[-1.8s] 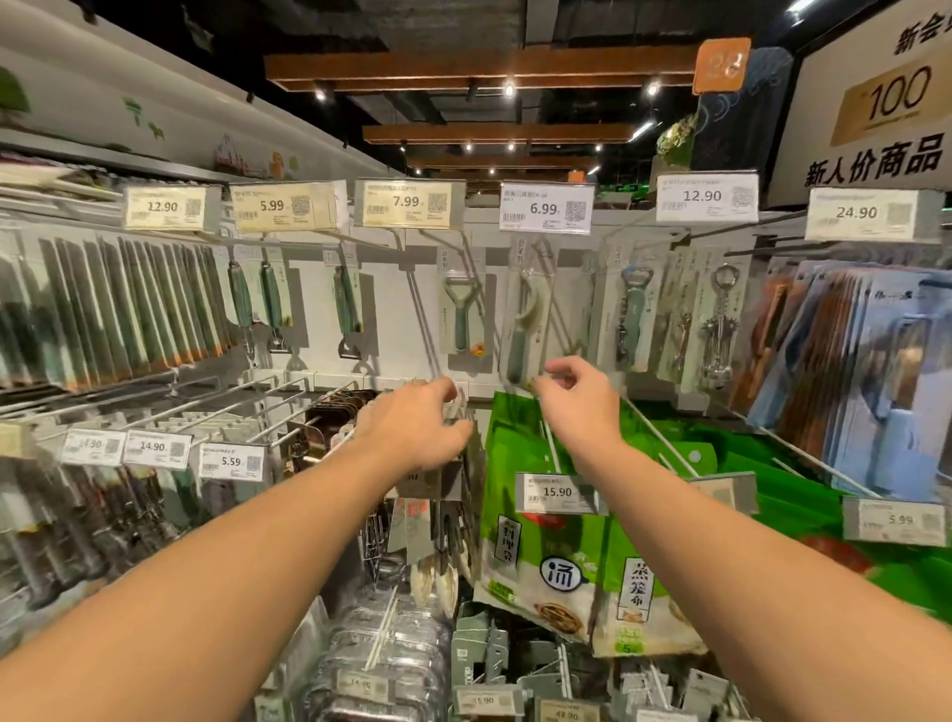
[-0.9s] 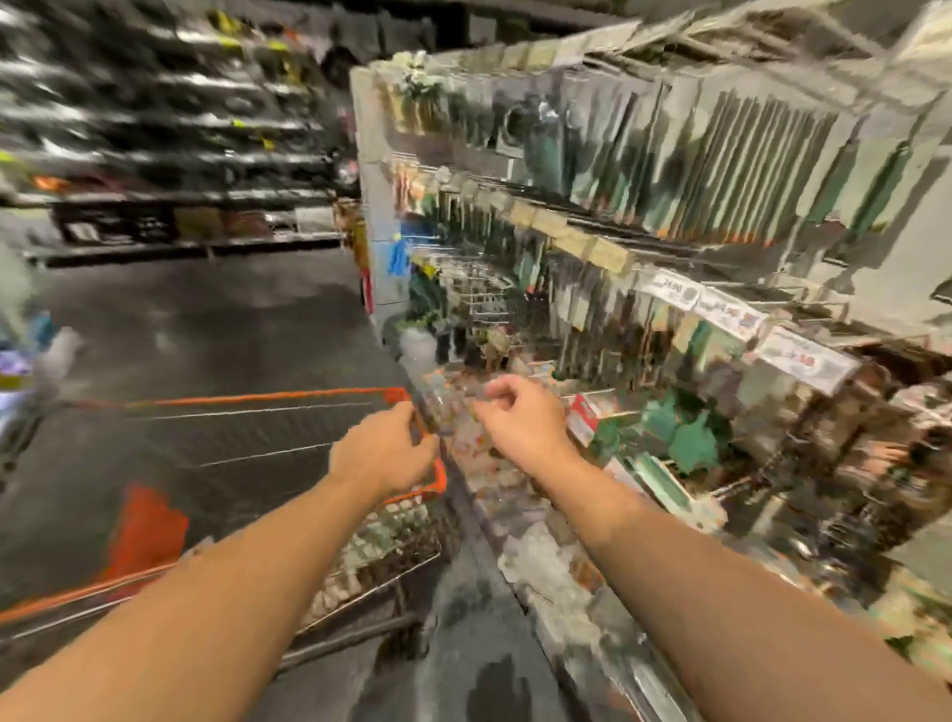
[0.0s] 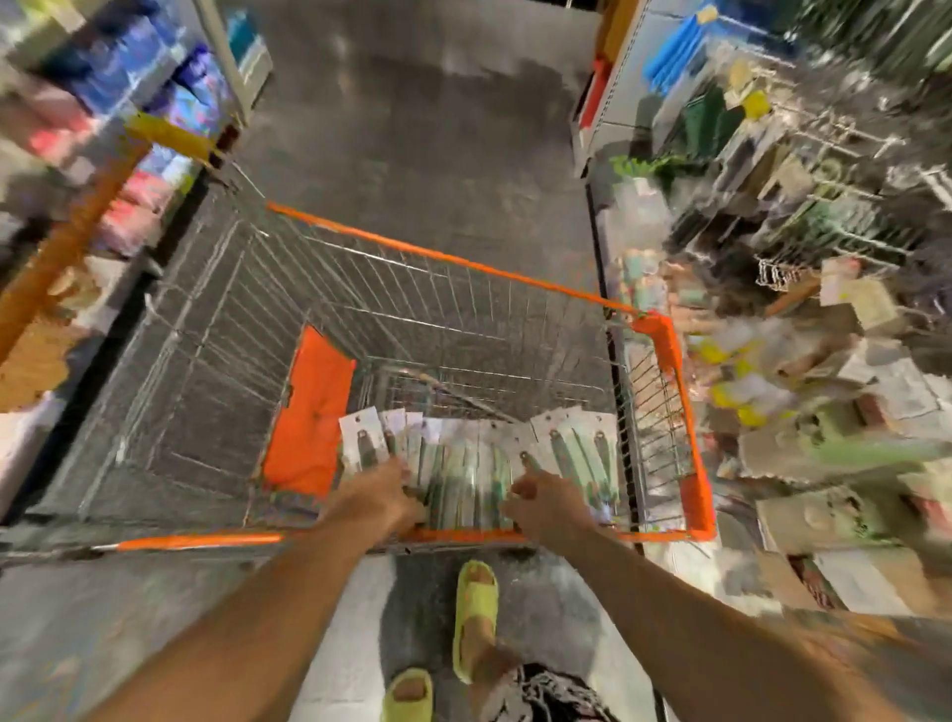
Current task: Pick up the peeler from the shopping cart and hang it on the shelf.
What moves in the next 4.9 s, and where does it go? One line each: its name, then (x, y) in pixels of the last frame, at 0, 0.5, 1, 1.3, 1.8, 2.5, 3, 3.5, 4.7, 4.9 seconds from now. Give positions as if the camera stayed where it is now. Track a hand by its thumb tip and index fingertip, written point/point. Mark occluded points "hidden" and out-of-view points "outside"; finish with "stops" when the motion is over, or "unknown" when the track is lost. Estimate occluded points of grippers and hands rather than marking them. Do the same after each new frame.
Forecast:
carded green curved peeler: hidden (493, 459) (491, 473) (484, 472) (467, 468) (475, 464) (490, 457) (497, 449) (735, 424) outside
carded green curved peeler: hidden hidden hidden (454, 469) hidden hidden (472, 448) (479, 438) (701, 375) outside
left hand: (428, 510)/(415, 482) (448, 493)/(430, 486) (451, 501)/(440, 502) (455, 489)/(449, 500) (441, 483)/(442, 487) (465, 473)/(458, 482) (458, 469)/(470, 479) (472, 466)/(470, 464) (710, 418)/(737, 442) outside
right hand: (515, 497)/(512, 496) (493, 493)/(503, 496) (492, 500)/(505, 494) (474, 501)/(484, 497) (441, 502)/(479, 485) (461, 498)/(477, 484) (460, 481)/(470, 479) (471, 476)/(470, 476) (697, 425)/(745, 423) outside

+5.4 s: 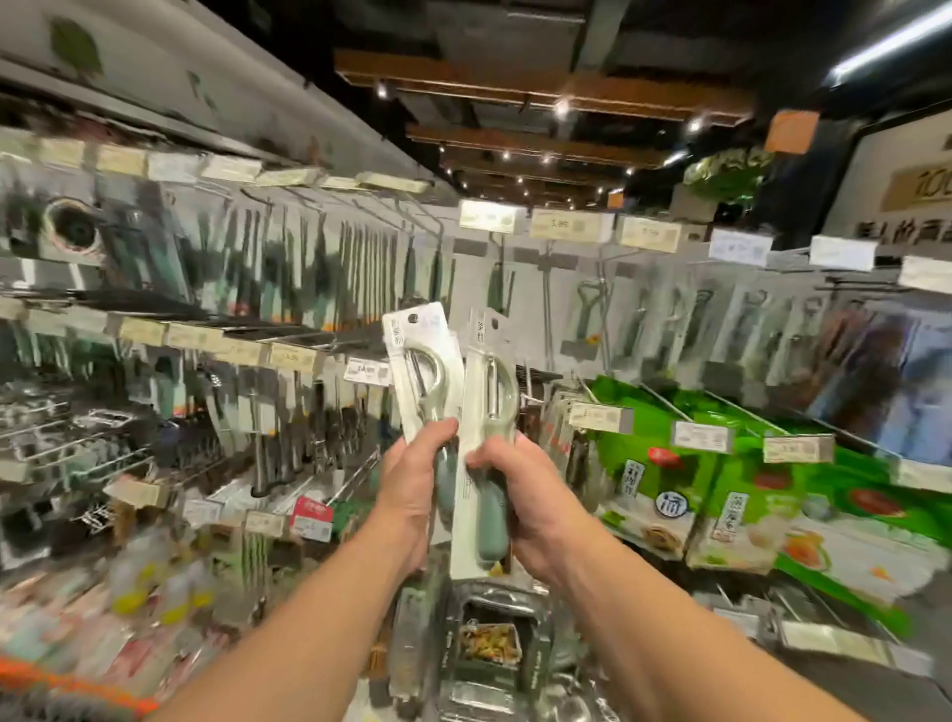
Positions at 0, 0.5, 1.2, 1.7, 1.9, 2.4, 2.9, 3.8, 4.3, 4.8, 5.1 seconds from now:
carded green curved peeler: (488, 444) (774, 414) (774, 365) (736, 345) (728, 341) (716, 328) (682, 326) (706, 315) (706, 315) (706, 315) hidden
carded green curved peeler: (428, 417) (677, 384) (660, 369) (630, 347) (632, 352) (631, 349) (639, 340) (644, 344) (695, 332) (731, 333) (710, 326)
left hand: (466, 425)/(468, 425) (723, 428)/(699, 410) (688, 379)/(639, 385) (647, 355)/(633, 361) (650, 362)/(637, 365) (649, 356)/(633, 360) (653, 349)/(643, 348) (623, 311)/(642, 342) (633, 318)/(635, 342) (633, 326)/(641, 339) (630, 321)/(622, 339)
right hand: (469, 472)/(452, 438) (723, 437)/(732, 409) (752, 380)/(773, 348) (721, 341)/(748, 320) (716, 337)/(742, 313) (704, 332)/(725, 311) (688, 339)/(692, 305) (647, 360)/(645, 332) (686, 356)/(702, 322) (717, 349)/(734, 327) (698, 350)/(714, 322)

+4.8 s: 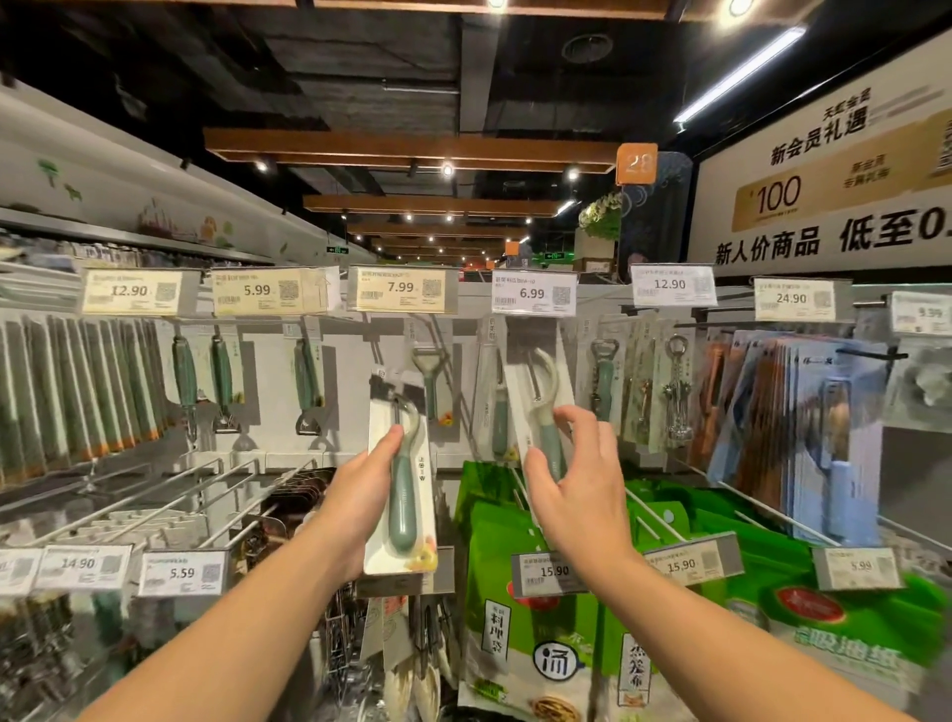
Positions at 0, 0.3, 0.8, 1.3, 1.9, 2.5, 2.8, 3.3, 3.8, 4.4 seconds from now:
carded green curved peeler: (543, 421) (525, 409) (509, 399) (506, 385) (506, 385) hidden hidden hidden hidden hidden
carded green curved peeler: (402, 476) (400, 473) (409, 452) (430, 443) (452, 428) (537, 429) (535, 434) (510, 404) (504, 396) (496, 399)
carded green curved peeler: hidden hidden hidden hidden (411, 451) (392, 462) (391, 459) (407, 458) (415, 438) (460, 420)
left hand: (408, 429)/(418, 450) (404, 421)/(414, 443) (402, 431)/(408, 454) (417, 426)/(426, 425) (421, 431)/(440, 422) (401, 456)/(420, 438) (401, 450)/(420, 434) (405, 466)/(436, 440) (411, 453)/(425, 423) (452, 435)/(448, 434)
right hand: (534, 446)/(552, 408) (517, 445)/(536, 398) (508, 416)/(514, 385) (464, 431)/(472, 403) (457, 459)/(471, 402) (536, 461)/(553, 414) (533, 459)/(554, 411) (504, 426)/(534, 383) (505, 417)/(524, 376) (463, 466)/(478, 408)

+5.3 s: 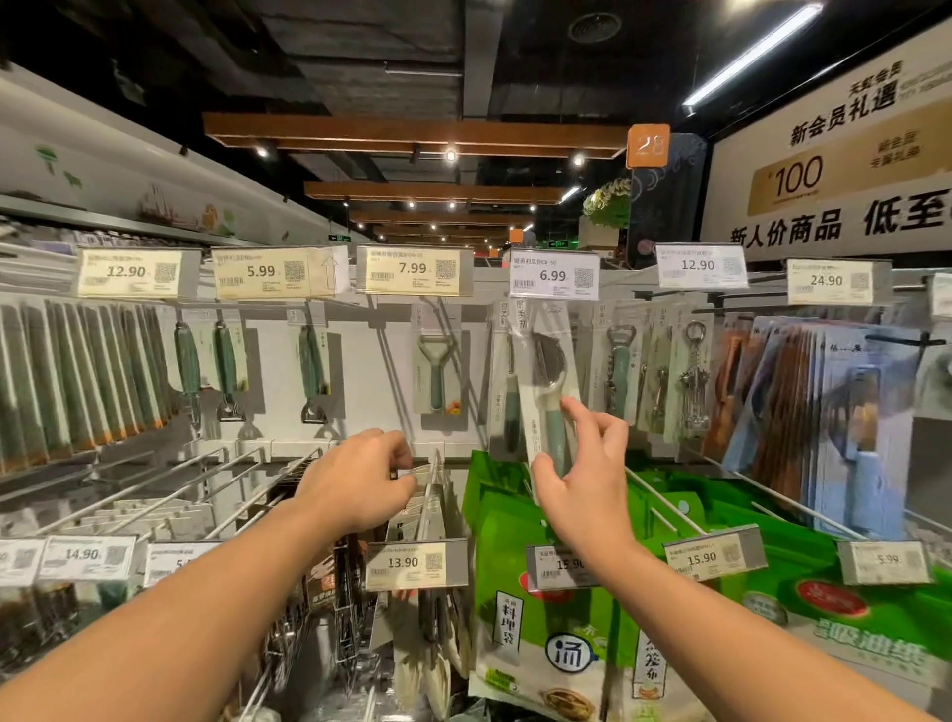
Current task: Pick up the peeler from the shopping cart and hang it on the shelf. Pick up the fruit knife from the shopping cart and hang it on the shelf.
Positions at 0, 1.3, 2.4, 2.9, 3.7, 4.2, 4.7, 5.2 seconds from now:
carded green curved peeler: (550, 405) (526, 387) stops
left hand: (412, 473)/(409, 465) (316, 545)/(277, 498) unknown
right hand: (540, 451)/(562, 394) (370, 548)/(375, 529) unknown

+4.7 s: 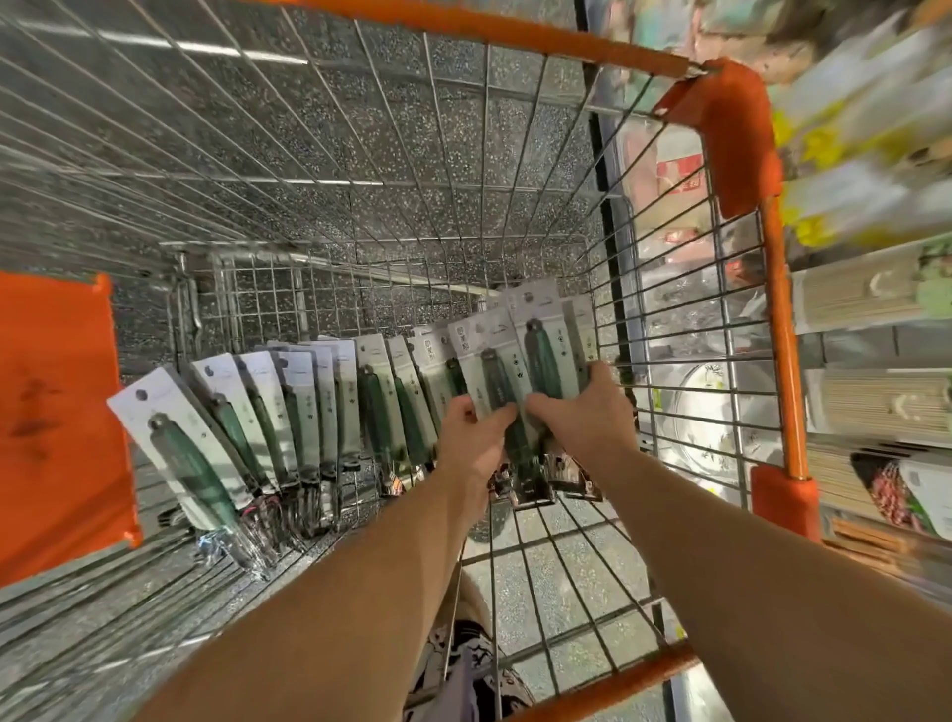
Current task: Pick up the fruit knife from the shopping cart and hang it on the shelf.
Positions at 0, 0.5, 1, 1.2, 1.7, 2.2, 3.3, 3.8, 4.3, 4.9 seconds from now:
carded green-handled peeler with steel head: (547, 380) (561, 374) (517, 391) (508, 435) hidden hidden hidden hidden hidden hidden
left hand: (514, 406)/(495, 401) (461, 385)/(447, 369) (483, 338)/(498, 351) (498, 367)/(491, 397) unknown
right hand: (525, 403)/(566, 377) (536, 378)/(548, 380) (485, 385)/(514, 353) (516, 384)/(487, 388) unknown

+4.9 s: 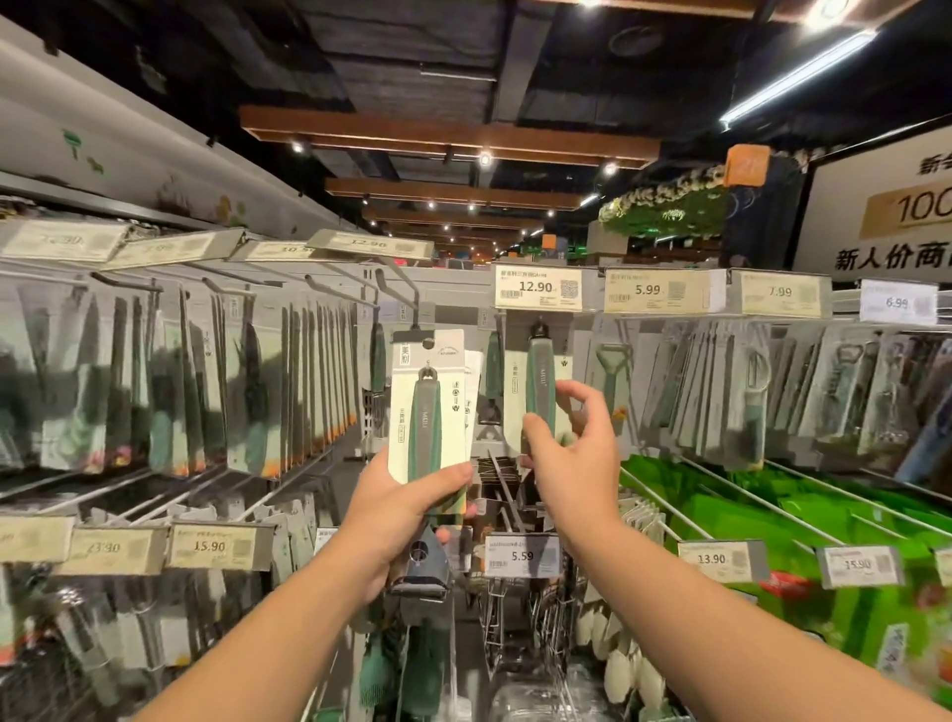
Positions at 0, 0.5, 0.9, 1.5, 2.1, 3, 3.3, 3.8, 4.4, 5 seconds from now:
carded green-handled peeler with steel head: (541, 414) (534, 404) (508, 388) (503, 379) (503, 379) (503, 379) hidden hidden hidden hidden
carded green-handled peeler with steel head: (425, 454) (432, 443) (447, 426) (429, 413) (438, 430) (543, 419) (531, 406) (511, 392) (505, 378) (505, 378)
bunch of carded steel-headed peelers: hidden hidden hidden hidden hidden (402, 459) (413, 443) (429, 429) (432, 416) (447, 430)
left hand: (478, 469)/(452, 441) (478, 449)/(454, 428) (487, 430)/(465, 418) (475, 422)/(438, 414) (469, 431)/(435, 424) (434, 443)/(410, 429) (445, 435)/(422, 425) (466, 412)/(433, 406) (464, 404)/(422, 394) (452, 400)/(430, 408)
right hand: (528, 417)/(553, 380) (546, 423)/(551, 386) (503, 413)/(515, 418) (509, 421)/(511, 423) (443, 483)/(454, 466) (541, 451)/(549, 432) (530, 443)/(554, 419) (522, 422)/(522, 408) (494, 429)/(492, 421) (448, 469)/(461, 444)

